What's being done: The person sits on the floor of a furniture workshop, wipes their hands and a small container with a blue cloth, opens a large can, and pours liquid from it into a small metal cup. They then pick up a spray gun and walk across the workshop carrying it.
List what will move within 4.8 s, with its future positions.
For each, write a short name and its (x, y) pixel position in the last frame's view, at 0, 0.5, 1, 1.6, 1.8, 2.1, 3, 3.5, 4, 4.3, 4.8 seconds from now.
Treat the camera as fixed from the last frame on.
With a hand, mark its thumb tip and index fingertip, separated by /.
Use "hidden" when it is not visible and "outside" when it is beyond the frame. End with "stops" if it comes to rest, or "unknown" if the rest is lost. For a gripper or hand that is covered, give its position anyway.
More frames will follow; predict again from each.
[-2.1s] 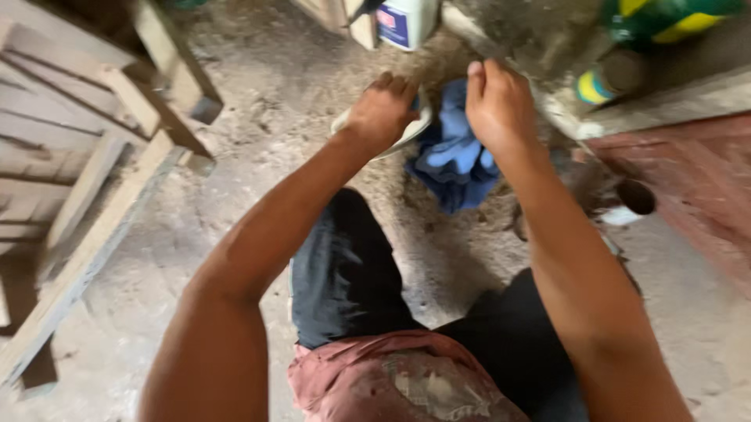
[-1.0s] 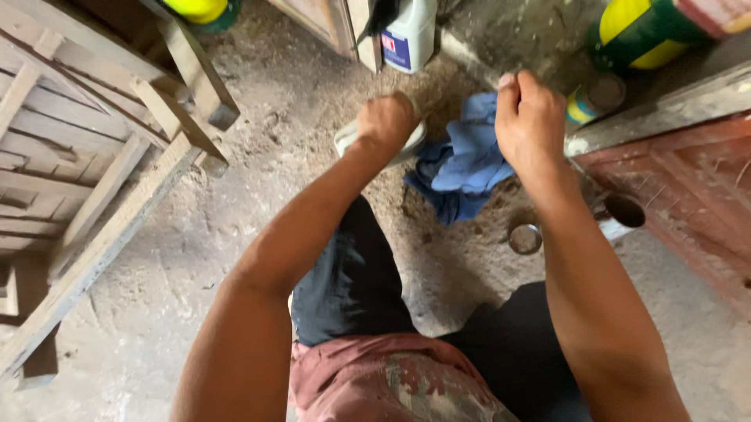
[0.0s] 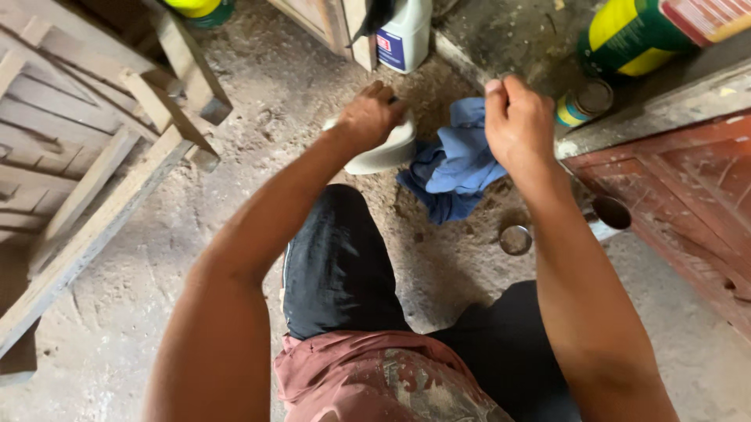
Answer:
blue cloth: (458, 162) (462, 161) (460, 84) (474, 167) (465, 100) (467, 151) (360, 112) outside outside outside outside
white plastic jug: (378, 143) (343, 96) (311, 76) stops
blue jug cap: hidden (341, 46) (312, 27) stops
left hand: (409, 120)/(409, 104) (344, 62)/(331, 52) (440, 80)/(454, 77) (459, 100)/(511, 103) (459, 111)/(488, 101) (515, 140)/(536, 119) outside outside outside outside outside
right hand: (494, 80)/(501, 99) (477, 112)/(501, 115) (457, 106)/(446, 76) (539, 64)/(528, 78) (450, 130)/(449, 115) (556, 88)/(554, 91) outside outside outside outside outside

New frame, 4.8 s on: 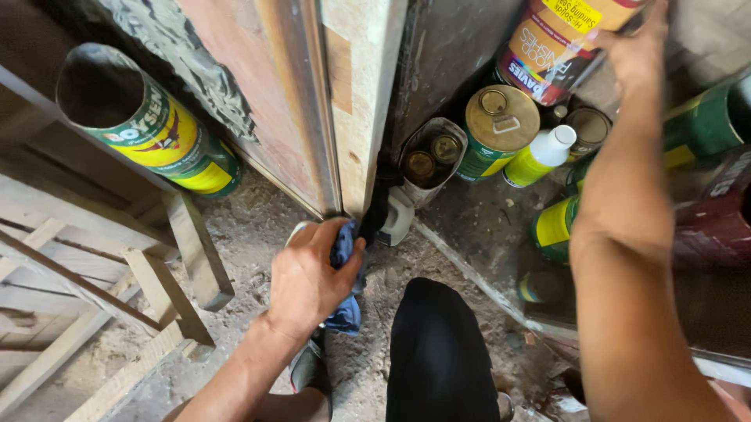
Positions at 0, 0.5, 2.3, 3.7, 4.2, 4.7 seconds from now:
blue cloth: (345, 270) (355, 265) (396, 243) (325, 319) (306, 336) outside
white plastic jug: (299, 232) (299, 232) (299, 232) (299, 232) (299, 232) (315, 257)
green and yellow can with gold lid and handle: (495, 131) (495, 131) (544, 121) (493, 233) stops
red and orange Davies can: (561, 45) (541, 67) (486, 116) (486, 116) (486, 116) hidden
left hand: (360, 243)/(346, 224) (371, 245)/(358, 224) (409, 241)/(390, 228) (269, 246)/(297, 227) (290, 304)/(296, 283) (311, 252)/(307, 233)
right hand: (581, 25)/outside (579, 53)/(608, 32) (637, 59)/(628, 60) (279, 221)/(278, 225) (283, 325)/(284, 299) outside

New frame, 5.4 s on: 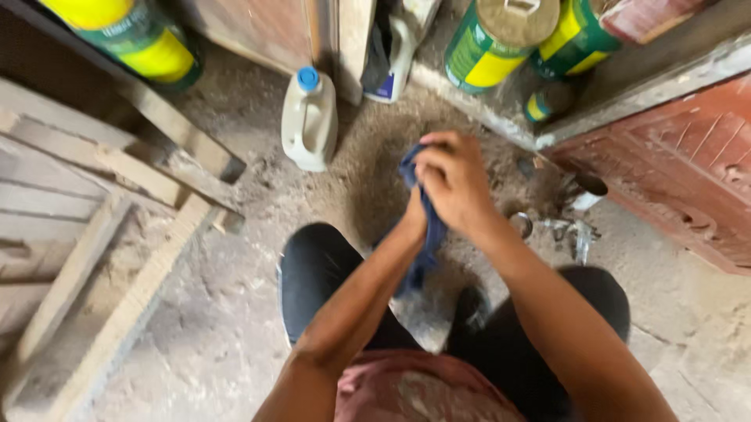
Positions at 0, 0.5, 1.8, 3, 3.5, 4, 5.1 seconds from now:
blue cloth: (422, 217) (388, 175) (416, 218) (443, 202) (441, 195) (443, 198) (437, 203)
white plastic jug: (309, 121) (309, 121) (304, 123) (375, 183) (376, 191) stops
left hand: (434, 154)/(452, 143) (379, 146)/(396, 144) (327, 106)/(305, 95) (379, 178)/(389, 163) (397, 178)/(375, 148) (399, 170)/(373, 161) (389, 164)/(368, 162)
right hand: (419, 170)/(416, 158) (381, 188)/(375, 172) (414, 184)/(431, 170) (441, 123)/(447, 116) (438, 142)/(444, 125) (432, 134)/(439, 125) (430, 146)/(424, 138)

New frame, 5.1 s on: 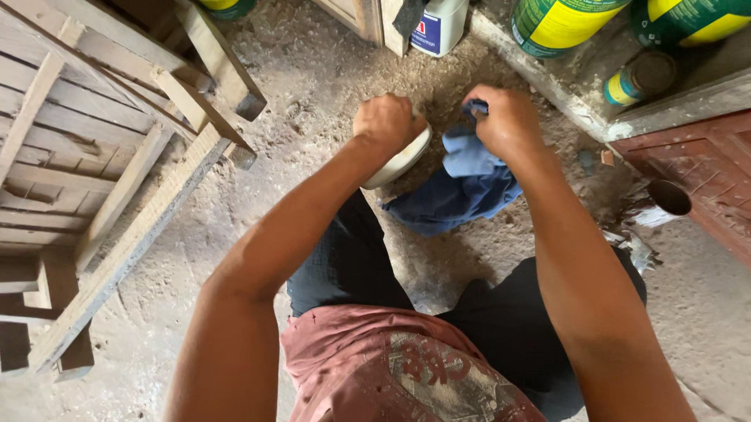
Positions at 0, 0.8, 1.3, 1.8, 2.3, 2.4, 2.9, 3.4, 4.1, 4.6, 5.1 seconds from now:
blue cloth: (466, 178) (458, 184) (456, 182) (459, 184) (450, 189) (453, 196) (449, 192) (450, 186) (446, 194) (449, 193) (463, 178)
white plastic jug: (397, 156) (397, 156) (397, 156) (397, 153) (347, 116) (361, 88) (410, 130) (413, 134) (342, 111) (414, 144) (412, 143)
blue jug cap: hidden hidden (414, 123) (381, 127) hidden hidden hidden (395, 104) (406, 98) (415, 93) (440, 117)
left hand: (422, 125)/(402, 119) (428, 121)/(401, 119) (428, 123)/(402, 124) (389, 125)/(372, 126) (497, 65)/(492, 52) (518, 61)/(513, 48) (442, 87)/(448, 69) (405, 104)/(387, 98) (504, 65)/(482, 50) (439, 83)/(413, 84) (445, 134)/(440, 99)
right hand: (472, 111)/(467, 100) (443, 107)/(460, 109) (447, 108)/(455, 101) (405, 107)/(417, 103) (431, 81)/(445, 77) (437, 86)/(449, 83) (443, 82)/(455, 87) (442, 73)/(456, 83) (432, 84)/(439, 84) (432, 89)/(441, 85) (478, 57)/(486, 71)

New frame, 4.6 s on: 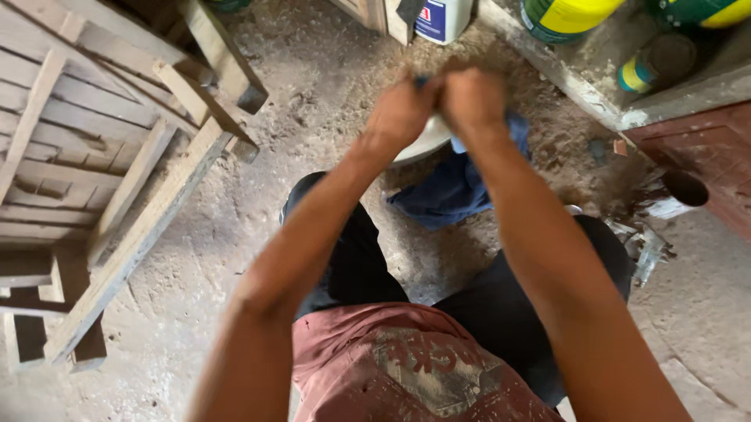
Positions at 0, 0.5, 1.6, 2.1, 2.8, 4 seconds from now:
blue cloth: (455, 185) (469, 170) (479, 170) (472, 170) (465, 168) (482, 159)
white plastic jug: (420, 135) (418, 134) (418, 134) (418, 134) (418, 134) (334, 48)
blue jug cap: (420, 82) (446, 106) hidden hidden hidden outside
left hand: (445, 71)/(418, 73) (451, 124)/(446, 88) (462, 106)/(446, 97) (471, 106)/(440, 102) (466, 121)/(451, 114) (326, 40)/(313, 3)
right hand: (437, 78)/(447, 73) (486, 42)/(494, 57) (535, 27)/(540, 47) (526, 27)/(535, 51) (517, 36)/(526, 58) (533, 71)/(535, 59)

